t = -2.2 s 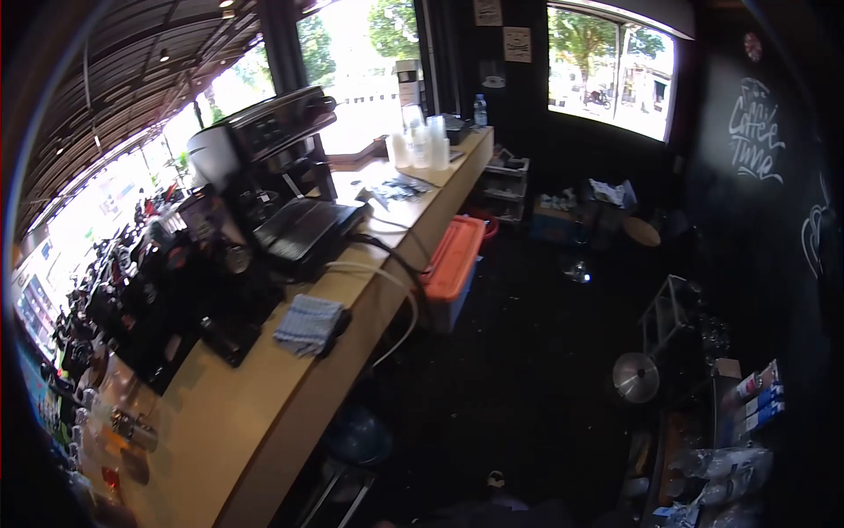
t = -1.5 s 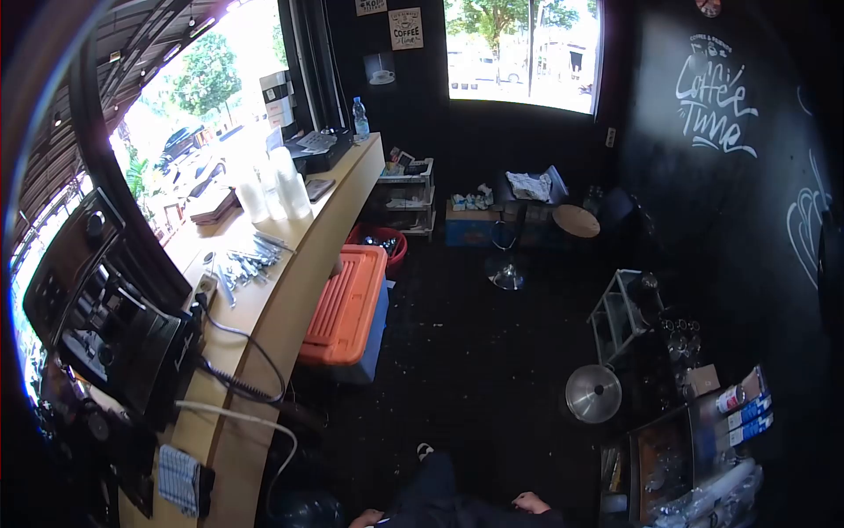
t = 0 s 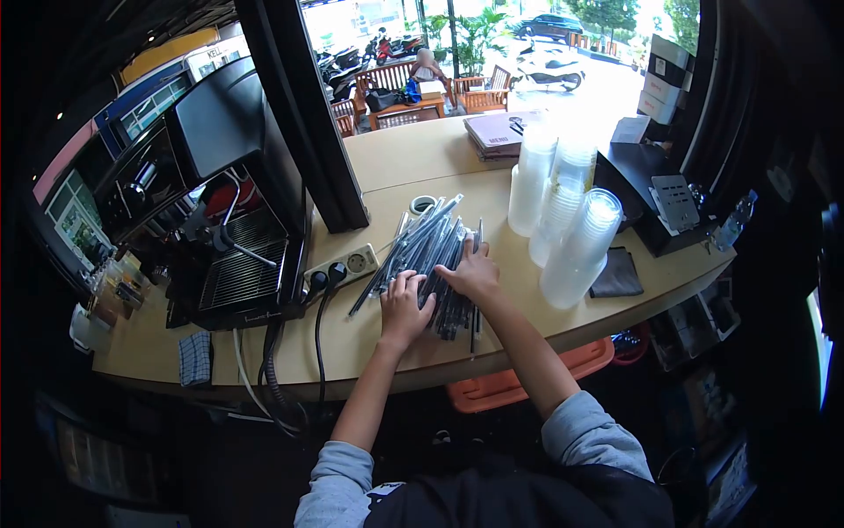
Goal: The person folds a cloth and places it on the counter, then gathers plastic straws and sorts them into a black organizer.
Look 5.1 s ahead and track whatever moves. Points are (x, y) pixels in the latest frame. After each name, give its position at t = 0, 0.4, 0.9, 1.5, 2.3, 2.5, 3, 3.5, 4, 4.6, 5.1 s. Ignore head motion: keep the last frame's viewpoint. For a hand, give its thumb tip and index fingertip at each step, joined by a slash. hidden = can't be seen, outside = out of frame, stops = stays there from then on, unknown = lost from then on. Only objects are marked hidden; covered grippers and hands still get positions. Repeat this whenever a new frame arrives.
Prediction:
bundle of wrapped black straws: (459, 290) (474, 287) (495, 279) (505, 264) (499, 246) (485, 239) (481, 226) (472, 246) (473, 287) (466, 253) (475, 266)
left hand: (433, 297)/(423, 278) (425, 286)/(414, 267) (446, 281)/(437, 260) (445, 263)/(446, 268) (456, 243)/(457, 250) (464, 254)/(463, 249) (466, 235)/(448, 206) (492, 253)/(483, 248) (501, 265)/(492, 252) (491, 252)/(486, 247) (493, 295)/(507, 269)
right hand: (438, 270)/(476, 235) (454, 275)/(476, 228) (478, 269)/(496, 225) (486, 248)/(497, 231) (481, 232)/(490, 222) (463, 222)/(471, 221) (462, 237)/(464, 229) (471, 282)/(472, 254) (458, 250)/(454, 207) (486, 277)/(508, 214) (475, 336)/(474, 321)

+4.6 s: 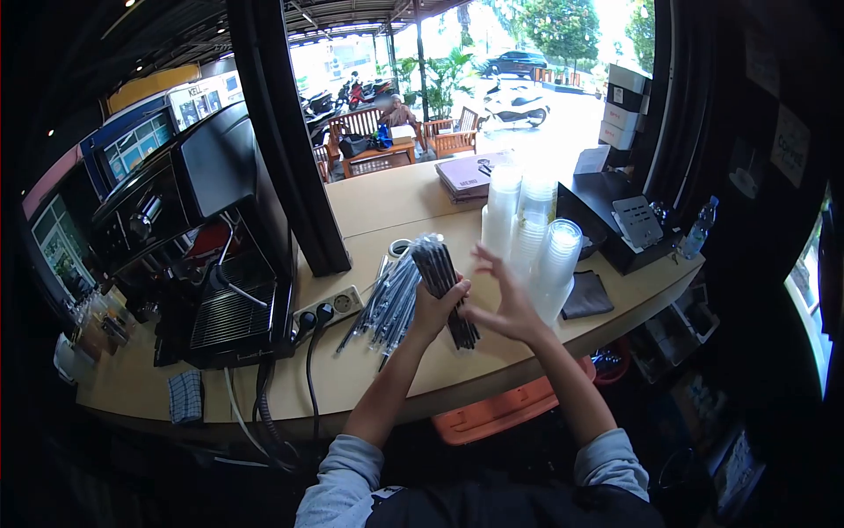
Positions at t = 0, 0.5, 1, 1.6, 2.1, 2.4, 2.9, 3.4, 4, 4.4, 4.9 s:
bundle of wrapped black straws: (444, 288) (455, 298) (438, 306) (413, 357) (275, 451) outside hidden (103, 498) (89, 442) (88, 422) (102, 377)
left hand: (467, 284)/(462, 280) (472, 319)/(482, 297) (462, 321)/(463, 315) (448, 377)/(442, 363) (316, 466)/(308, 449) outside outside (103, 494)/(105, 489) (96, 447)/(97, 444) (95, 430)/(97, 427) (109, 382)/(114, 381)
right hand: (464, 305)/(480, 248) (459, 358)/(457, 345) (464, 380)/(462, 357) (438, 349)/(441, 354) (296, 443)/(306, 441) (187, 493)/(185, 493) unknown

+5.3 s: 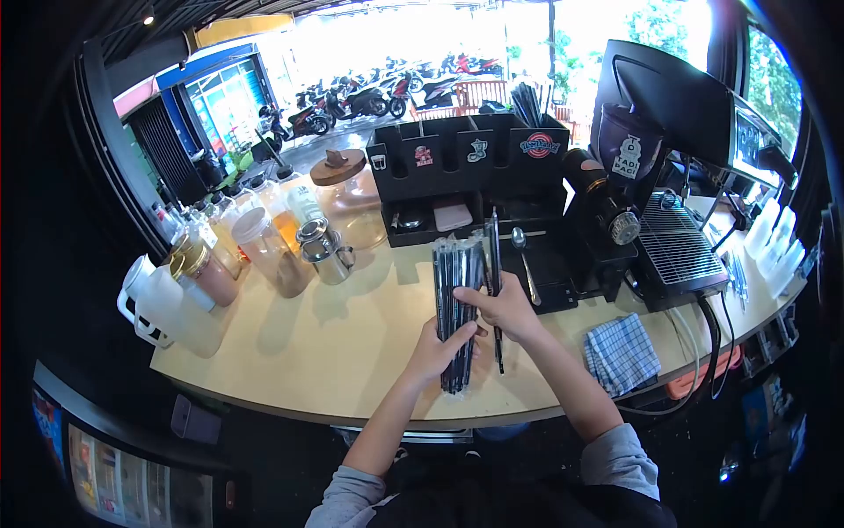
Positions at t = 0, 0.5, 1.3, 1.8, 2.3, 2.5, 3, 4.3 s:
bundle of wrapped black straws: (458, 306) (441, 296) (443, 314) (434, 316) (409, 316) (416, 305) (455, 312) (459, 310)
left hand: (474, 324)/(475, 323) (464, 317)/(463, 309) (472, 332)/(465, 326) (460, 328)/(459, 320) (427, 307)/(430, 305) (423, 293)/(435, 291) (476, 336)/(479, 311) (484, 326)/(486, 317)
right hand: (459, 291)/(468, 291) (459, 277)/(460, 272) (478, 291)/(475, 287) (515, 262)/(507, 280) (518, 277)/(509, 271) (479, 351)/(463, 337) (473, 313)/(475, 304) (506, 272)/(506, 276)

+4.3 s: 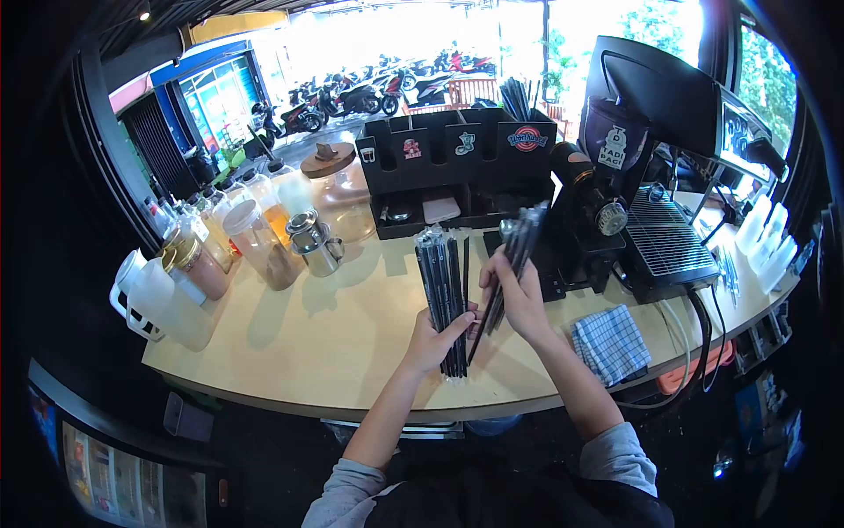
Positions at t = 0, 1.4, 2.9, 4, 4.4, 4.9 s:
bundle of wrapped black straws: (444, 297) (443, 310) (451, 300) (435, 307) (446, 307) (404, 303)
left hand: (469, 314)/(472, 305) (470, 327)/(468, 322) (472, 321)/(475, 316) (461, 318)/(463, 320) (465, 318)/(470, 327) (420, 298)/(428, 305)
right hand: (490, 258)/(491, 263) (478, 280)/(485, 275) (471, 281)/(473, 277) (463, 284)/(467, 277) (461, 285)/(470, 284) (506, 247)/(501, 247)

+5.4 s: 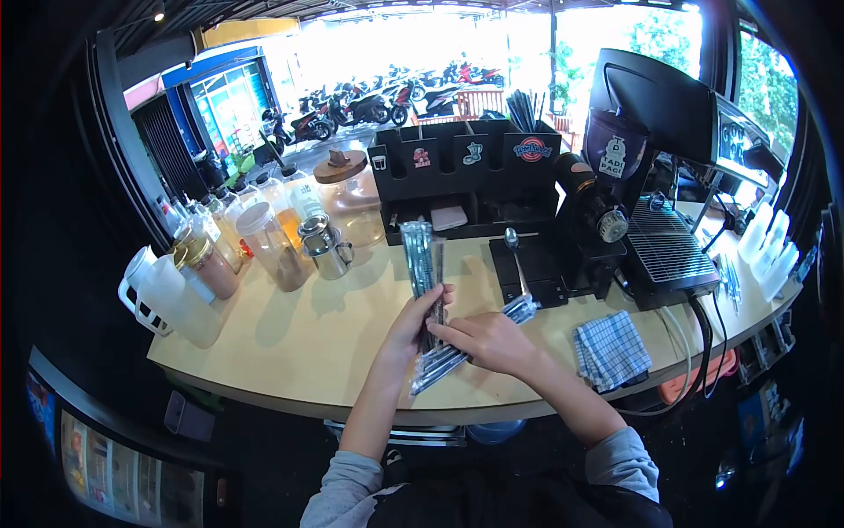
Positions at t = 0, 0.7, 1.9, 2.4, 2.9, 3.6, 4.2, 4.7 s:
bundle of wrapped black straws: (425, 288) (470, 304) (470, 303) (472, 301) (497, 295) (496, 295) (504, 290) (506, 286)
left hand: (436, 285)/(451, 290) (463, 332)/(471, 331) (464, 313)/(474, 316) (466, 313)/(471, 309) (460, 313)/(461, 309) (460, 309)/(470, 312) (463, 310)/(474, 309) (456, 307)/(473, 306)
right hand: (460, 343)/(438, 326) (462, 289)/(464, 280) (470, 285)/(482, 287) (473, 281)/(482, 284) (493, 263)/(491, 267) (484, 273)/(483, 278) (477, 280)/(481, 275) (492, 261)/(493, 267)

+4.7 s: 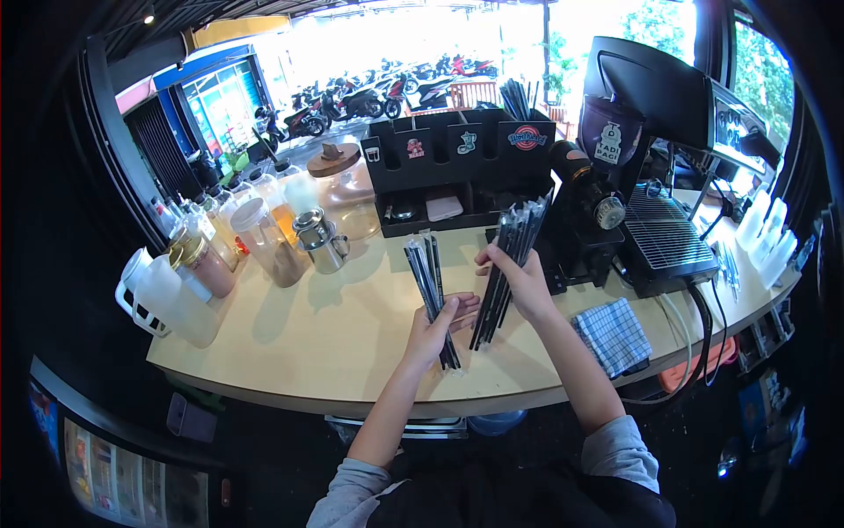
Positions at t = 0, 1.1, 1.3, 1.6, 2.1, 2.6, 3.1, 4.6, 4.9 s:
left hand: (454, 297)/(471, 295) (444, 289)/(458, 287) (458, 294)/(471, 285) (467, 300)/(479, 290) (468, 302)/(481, 295) (417, 278)/(439, 279) (415, 264)/(434, 261) (454, 286)/(471, 290) (457, 286)/(475, 290)
right hand: (488, 250)/(490, 255) (498, 252)/(501, 248) (480, 273)/(482, 262) (472, 273)/(478, 268) (470, 278)/(474, 272) (478, 279)/(480, 265) (471, 278)/(472, 263) (479, 272)/(471, 250) (477, 270)/(478, 266)

